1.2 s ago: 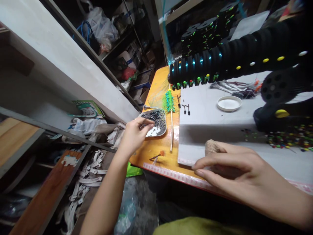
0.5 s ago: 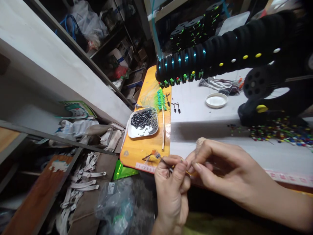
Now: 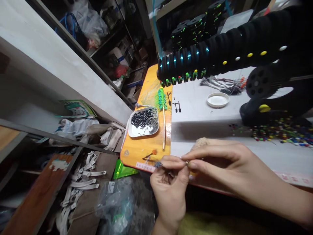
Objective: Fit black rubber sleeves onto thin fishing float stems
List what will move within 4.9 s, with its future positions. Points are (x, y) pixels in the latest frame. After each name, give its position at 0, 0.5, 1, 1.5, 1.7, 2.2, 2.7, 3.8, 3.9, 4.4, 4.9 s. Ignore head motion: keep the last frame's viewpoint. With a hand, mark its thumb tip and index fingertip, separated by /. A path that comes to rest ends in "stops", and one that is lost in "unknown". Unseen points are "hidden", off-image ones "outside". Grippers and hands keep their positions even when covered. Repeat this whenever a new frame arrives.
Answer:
bundle of gray rubber stoppers on wires: (161, 167) (147, 174) (154, 174) (161, 174) (164, 174) (171, 177) (148, 185) (143, 182) (142, 176) (140, 157) (162, 173)
bundle of orange rubber stoppers on wires: (150, 154) (150, 154) (150, 154) (150, 154) (150, 154) (150, 154) (150, 154) (150, 154) (150, 154) (150, 154) (178, 171)
left hand: (188, 166)/(184, 171) (166, 185)/(171, 189) unknown
right hand: (187, 161)/(185, 168) (190, 183)/(182, 194) (187, 153)/(176, 155) (188, 199)/(180, 212) (182, 175)/(182, 187) (181, 174)/(182, 183) (182, 177)/(181, 187) (185, 178)/(181, 186) (188, 176)/(182, 184) (184, 173)/(184, 183) (182, 165)/(177, 169)

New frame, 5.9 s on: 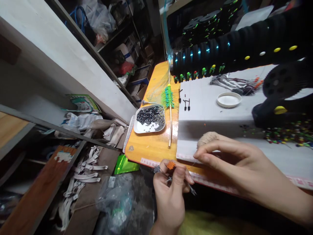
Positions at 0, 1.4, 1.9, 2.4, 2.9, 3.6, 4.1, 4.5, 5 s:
bundle of gray rubber stoppers on wires: (159, 171) (140, 154) (185, 164) (185, 167) (184, 169) (162, 168) (168, 168) (149, 184) (169, 162)
bundle of orange rubber stoppers on wires: (174, 169) (154, 139) stops
left hand: (180, 162)/(187, 179) (146, 152)/(149, 146) (192, 162)/(199, 168) (190, 166)/(192, 166) (188, 169)/(188, 168) (170, 169)/(175, 178) (178, 168)/(180, 176) (162, 173)/(168, 178) (178, 166)/(183, 172)
right hand: (194, 154)/(197, 165) (192, 161)/(195, 173) (198, 171)/(188, 164) (195, 163)/(189, 166) (196, 165)/(190, 170) (195, 168)/(189, 173) (195, 170)/(186, 173) (198, 172)/(192, 177) (195, 162)/(204, 172)

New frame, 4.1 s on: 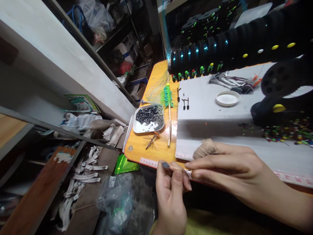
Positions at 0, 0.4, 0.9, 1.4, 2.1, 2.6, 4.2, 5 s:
bundle of gray rubber stoppers on wires: (167, 167) (148, 184) (168, 161) (185, 167) (172, 186) (174, 184) hidden hidden
left hand: (176, 167)/(179, 176) (161, 173)/(166, 177) (176, 165)/(182, 172) (189, 168)/(192, 171) (174, 176)/(181, 177) (176, 176)/(184, 177) (128, 221)/(133, 226) (147, 125)/(149, 126)
right hand: (194, 169)/(185, 172) (197, 171)/(191, 176) (194, 161)/(202, 171) (195, 163)/(188, 167) (194, 169)/(187, 175) (193, 169)/(187, 176) (204, 170)/(189, 174) (195, 171)/(192, 176)

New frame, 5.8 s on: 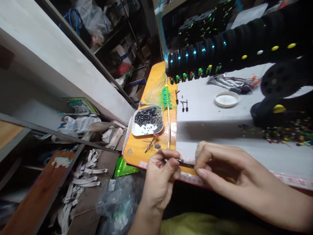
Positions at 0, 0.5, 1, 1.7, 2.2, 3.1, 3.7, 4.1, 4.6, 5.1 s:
bundle of gray rubber stoppers on wires: (161, 151) (167, 159) (169, 162) (166, 163) (167, 208) (167, 204) (175, 167) (185, 173) (171, 192) (176, 191)
small black rubber sleeve: (180, 161) (187, 170) (189, 174) (191, 175) (194, 183) (194, 152) hidden hidden hidden hidden
left hand: (179, 156)/(176, 157) (184, 163)/(182, 164) (185, 167)/(187, 166) (191, 171)/(184, 167) (196, 188)/(192, 190) (184, 200)/(185, 192) (178, 171)/(186, 175) (187, 175)/(188, 179) (175, 182)/(180, 184) (175, 182)/(181, 182)
right hand: (193, 166)/(205, 182) (197, 180)/(207, 189) (197, 187)/(210, 191) (192, 179)/(204, 188) (190, 187)/(189, 192) (203, 161)/(190, 149) (194, 169)/(190, 180) (192, 170)/(192, 180) (195, 175)/(191, 184) (196, 178)/(191, 188)

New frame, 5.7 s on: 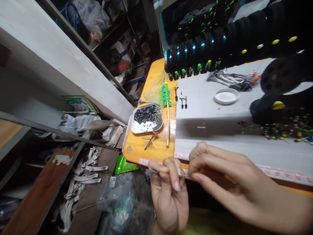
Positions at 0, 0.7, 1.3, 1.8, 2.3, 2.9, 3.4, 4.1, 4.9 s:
bundle of gray rubber stoppers on wires: (151, 173) (153, 180) (151, 182) (144, 166) (160, 176) (140, 163) (144, 140) (168, 164) (148, 167)
bundle of orange rubber stoppers on wires: (152, 138) (152, 138) (152, 138) (152, 138) (152, 138) (152, 138) (153, 139) (182, 153) (165, 165)
small black rubber sleeve: hidden hidden (187, 141) (190, 120) (189, 121) (191, 100) (192, 112) stops
left hand: (160, 169)/(166, 175) (174, 195)/(182, 203) (167, 190)/(170, 192) (153, 167)/(152, 160) (193, 176)/(184, 166) (160, 154)/(163, 157) (155, 140)/(155, 145) (187, 152)/(185, 156) (173, 159)/(172, 168)
right hand: (197, 171)/(193, 179) (202, 172)/(190, 180) (254, 47)/(201, 73) (200, 183)/(191, 183) (188, 172)/(180, 169) (210, 167)/(191, 166) (191, 142)/(189, 148) (189, 150)/(188, 158) (193, 162)/(187, 166)

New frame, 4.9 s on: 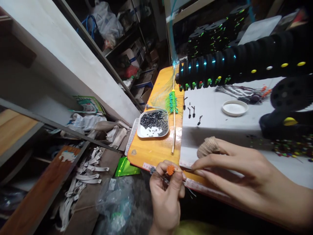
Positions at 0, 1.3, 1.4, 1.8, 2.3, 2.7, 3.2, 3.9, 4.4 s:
bundle of gray rubber stoppers on wires: (154, 172) (150, 154) (139, 153) (180, 162) (178, 163) (169, 164) (161, 163) (164, 165) (121, 125)
bundle of orange rubber stoppers on wires: (172, 172) (159, 154) stops
left hand: (180, 167)/(178, 176) (157, 154)/(153, 143) (150, 152)/(145, 143) (193, 166)/(196, 167) (191, 168)/(193, 169) (184, 168)/(186, 172) (172, 165)/(176, 172) (184, 168)/(184, 171) (138, 127)/(139, 133)
right hand: (200, 172)/(194, 175) (201, 161)/(200, 170) (197, 161)/(196, 169) (197, 163)/(192, 167) (199, 161)/(196, 168) (197, 165)/(194, 172) (194, 173)/(194, 174) (201, 170)/(194, 175) (208, 167)/(199, 170)

